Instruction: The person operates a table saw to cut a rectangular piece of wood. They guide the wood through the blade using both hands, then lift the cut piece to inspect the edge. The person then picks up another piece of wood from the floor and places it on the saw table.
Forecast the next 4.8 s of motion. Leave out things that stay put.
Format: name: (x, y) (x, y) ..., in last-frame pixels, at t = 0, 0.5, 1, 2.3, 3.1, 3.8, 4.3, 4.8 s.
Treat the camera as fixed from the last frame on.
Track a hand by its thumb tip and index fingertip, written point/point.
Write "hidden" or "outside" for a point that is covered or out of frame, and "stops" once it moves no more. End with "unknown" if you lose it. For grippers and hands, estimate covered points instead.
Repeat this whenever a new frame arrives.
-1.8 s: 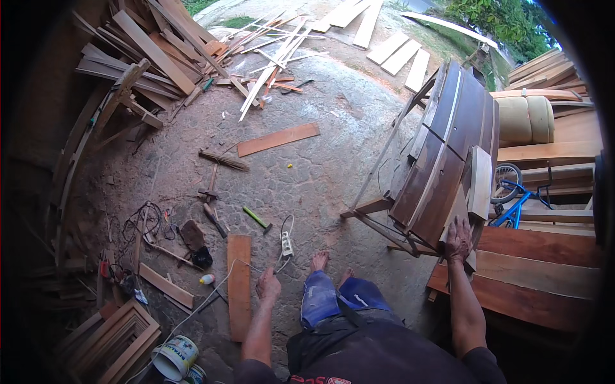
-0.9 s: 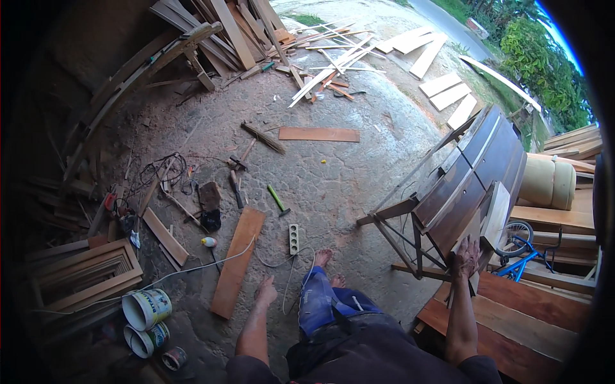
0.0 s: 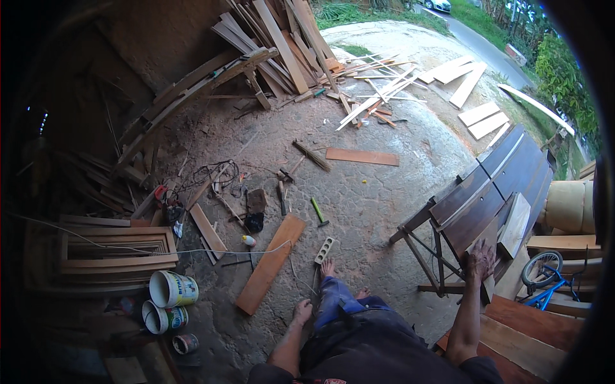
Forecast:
white four-socket power strip: (324, 251) (311, 254) stops
black power cord with plug: hidden hidden hidden hidden (430, 275) (432, 278) (412, 271) (386, 249)
left hand: (310, 304)/(309, 300) (300, 306)/(300, 301) (296, 295)/(296, 291) (322, 328)/(321, 324) (325, 288)/(321, 280) (320, 271)/(315, 266) (322, 268)/(318, 263) (336, 261)/(341, 262)
right hand: (479, 243)/(487, 241) (476, 248)/(484, 244) (474, 245)/(482, 243) (403, 338)/(404, 335) (410, 286)/(416, 283) (423, 270)/(429, 265) (407, 266)/(410, 263) (345, 287)/(342, 283)

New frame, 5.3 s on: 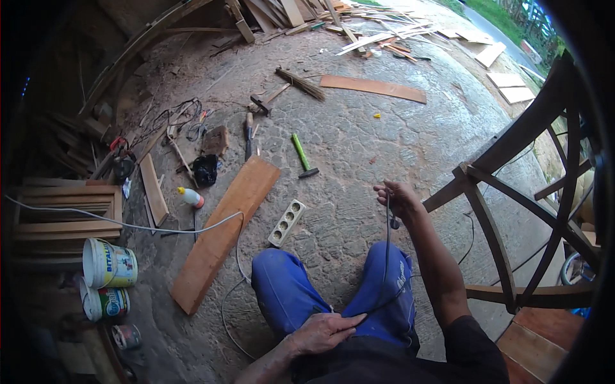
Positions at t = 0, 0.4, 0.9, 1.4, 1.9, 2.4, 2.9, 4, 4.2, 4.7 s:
black power cord with plug: (389, 226) (347, 183) (348, 225) (348, 220) (316, 230) (304, 238) (305, 239) (302, 240) (304, 238) (330, 237)
left hand: (354, 334)/(365, 318) (373, 292)/(375, 276) (274, 260)/(272, 247) (285, 249)/(266, 234) (277, 232)/(280, 222) (277, 225)/(279, 218) (278, 225)/(280, 217) (279, 227)/(281, 217) (276, 228)/(279, 218) (295, 250)/(294, 246)
right hand: (386, 179)/(380, 184) (365, 175)/(369, 173) (366, 214)/(359, 207) (358, 198)/(359, 195) (307, 213)/(302, 215) (303, 223)/(300, 222) (305, 223)/(299, 226) (303, 224)/(299, 227) (305, 224)/(302, 227) (329, 276)/(323, 264)

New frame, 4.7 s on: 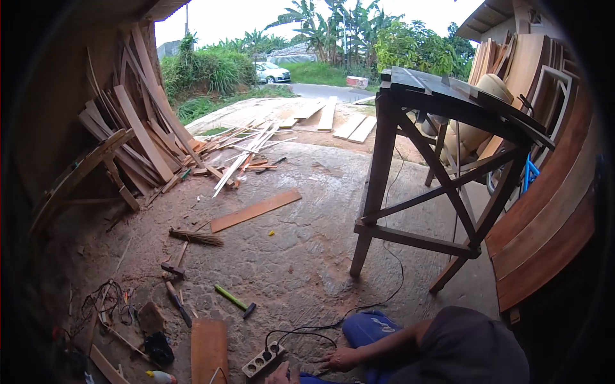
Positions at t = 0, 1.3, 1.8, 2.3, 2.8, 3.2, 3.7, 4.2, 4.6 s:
pale rectangular wooden block: hidden (492, 67) (492, 67) (486, 73) (508, 74) (540, 74) (520, 57) (502, 68) (501, 67)
triangular wooden saw jig with crossbar: hidden (508, 109) (508, 109) (508, 109) (508, 109) (508, 109) (508, 109) (501, 131) (501, 131)
left hand: (291, 368)/(287, 367) outside (376, 369)/(377, 369) outside outside (470, 262)/(453, 260) (544, 149)/(523, 113) (535, 162)/(514, 125) (537, 162)/(513, 127)
right hand: (331, 371)/(318, 368) (555, 173)/(550, 173) (520, 145)/(520, 146) (469, 119)/(482, 120) (504, 122)/(508, 123) (551, 150)/(546, 142) (544, 152)/(522, 121) (538, 154)/(509, 130) (540, 152)/(511, 130)

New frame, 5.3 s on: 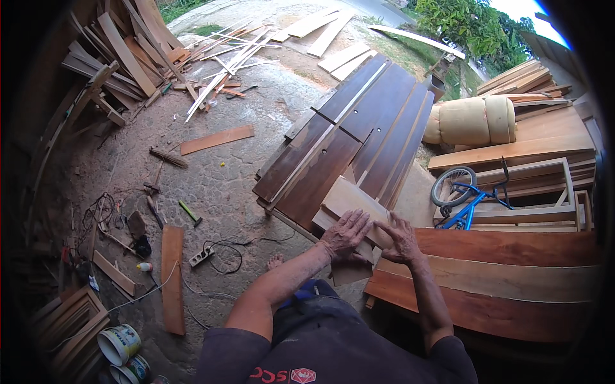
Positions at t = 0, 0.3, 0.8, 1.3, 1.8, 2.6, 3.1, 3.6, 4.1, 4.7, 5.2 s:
pale rectangular wooden block: (359, 211) (359, 211) (357, 210) (355, 210) (367, 212) (366, 216) (368, 215) (370, 211) (373, 203) (379, 195) (382, 189)
triangular wooden saw jig with crossbar: (336, 235) (337, 233) (336, 233) (337, 232) (340, 231) (338, 232) (339, 230) (341, 228) (345, 219) (352, 211) (354, 205)
left hand: (364, 259)/(369, 220) (365, 258)/(370, 220) (362, 256)/(368, 217) (363, 257)/(369, 218) (361, 248)/(366, 217) (354, 234)/(360, 216) (353, 235)/(360, 217) (355, 231)/(361, 213) (359, 223)/(365, 206) unknown
right hand: (387, 251)/(377, 222) (382, 252)/(377, 221) (371, 245)/(375, 216) (373, 245)/(374, 220) (366, 244)/(371, 220) (359, 252)/(366, 224) (362, 246)/(366, 225) (362, 245)/(367, 220) (366, 237)/(371, 213) (371, 226)/(376, 205) (372, 224)/(378, 200)

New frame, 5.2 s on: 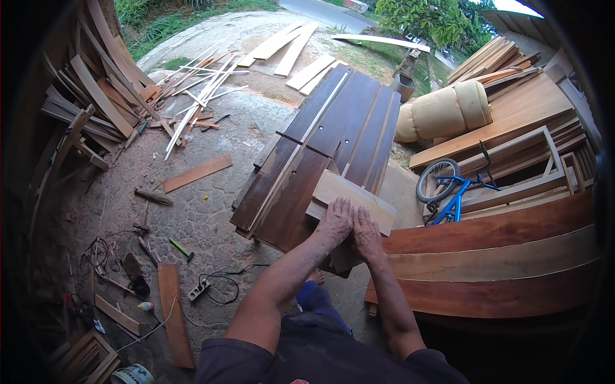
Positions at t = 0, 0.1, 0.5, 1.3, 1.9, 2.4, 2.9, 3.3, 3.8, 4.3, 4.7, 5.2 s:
pale rectangular wooden block: (354, 202) (354, 201) (355, 198) (358, 192) (359, 189) (361, 187) (362, 183) (362, 181) (365, 178) (366, 173) stops
triangular wooden saw jig with crossbar: (332, 221) (332, 220) (334, 216) (337, 211) (338, 209) (340, 205) (341, 202) (342, 199) (344, 195) (347, 191) stops
right hand: (354, 236)/(356, 211) (354, 236)/(356, 211) (356, 233)/(358, 207) (357, 229)/(360, 202) (358, 230)/(361, 199) (359, 223)/(362, 196) (360, 224)/(363, 192) (361, 221)/(364, 190) (364, 217)/(366, 186) unknown

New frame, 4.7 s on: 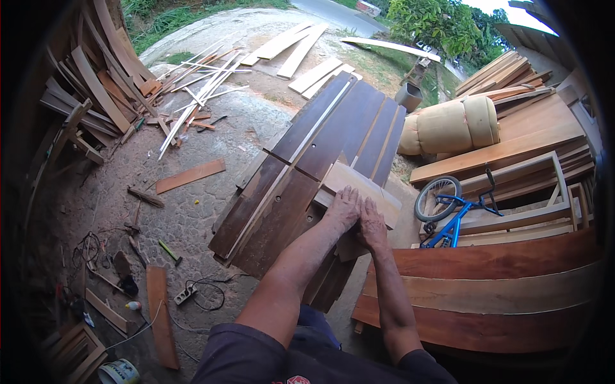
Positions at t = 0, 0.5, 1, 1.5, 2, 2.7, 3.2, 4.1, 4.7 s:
pale rectangular wooden block: (362, 194) (360, 191) (354, 202) (336, 234) (319, 269) (341, 262) (360, 278) (340, 271) (337, 260)
triangular wooden saw jig with crossbar: (340, 211) (343, 214) (335, 227) (315, 258) (297, 290) stops
left hand: (354, 209)/(357, 195) (353, 209)/(357, 194) (342, 224)/(348, 207) (319, 258)/(328, 239) (299, 296)/(310, 273) (296, 309)/(301, 282) (322, 287)/(320, 269) (293, 265)/(294, 255) (303, 284)/(303, 273)
right hand: (357, 233)/(363, 201) (369, 195)/(375, 183) (360, 208)/(367, 194) (340, 239)/(350, 222) (334, 268)/(341, 253) (365, 278)/(363, 283) (338, 305)/(339, 294) (331, 305)/(357, 279) (324, 291)/(350, 271)

